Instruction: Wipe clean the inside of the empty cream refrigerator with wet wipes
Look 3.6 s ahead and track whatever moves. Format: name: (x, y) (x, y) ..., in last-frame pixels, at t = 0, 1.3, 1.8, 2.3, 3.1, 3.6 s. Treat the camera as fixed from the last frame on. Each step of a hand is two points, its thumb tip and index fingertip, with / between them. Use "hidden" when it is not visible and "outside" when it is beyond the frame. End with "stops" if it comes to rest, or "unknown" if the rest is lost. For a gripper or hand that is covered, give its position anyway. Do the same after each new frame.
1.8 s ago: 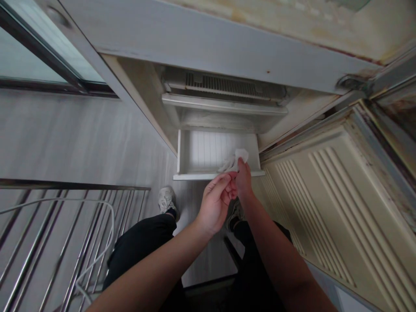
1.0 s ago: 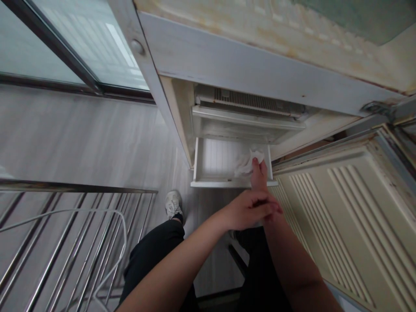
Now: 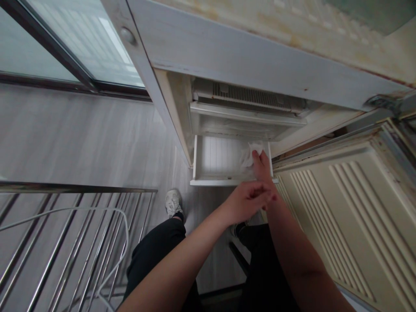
white wet wipe: (252, 153) hidden hidden hidden (212, 151) (210, 142)
right hand: (252, 151)/(249, 153) (197, 129)/(197, 129) unknown

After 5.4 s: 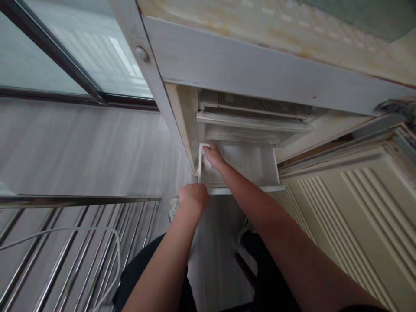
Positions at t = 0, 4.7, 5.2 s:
white wet wipe: (207, 159) (207, 179) (245, 169)
right hand: (205, 148)/(201, 148) (207, 184)/(203, 189) unknown

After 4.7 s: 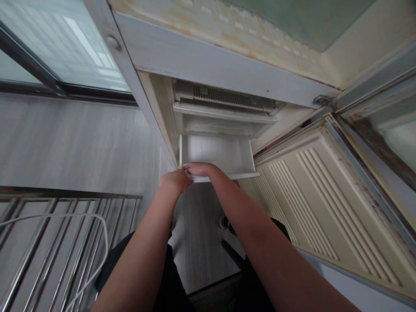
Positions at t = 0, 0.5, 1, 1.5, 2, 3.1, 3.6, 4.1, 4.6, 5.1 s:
white wet wipe: (188, 170) (224, 158) (256, 148) (255, 143) (249, 166) (233, 163) (199, 174) (201, 165) (263, 172) hidden

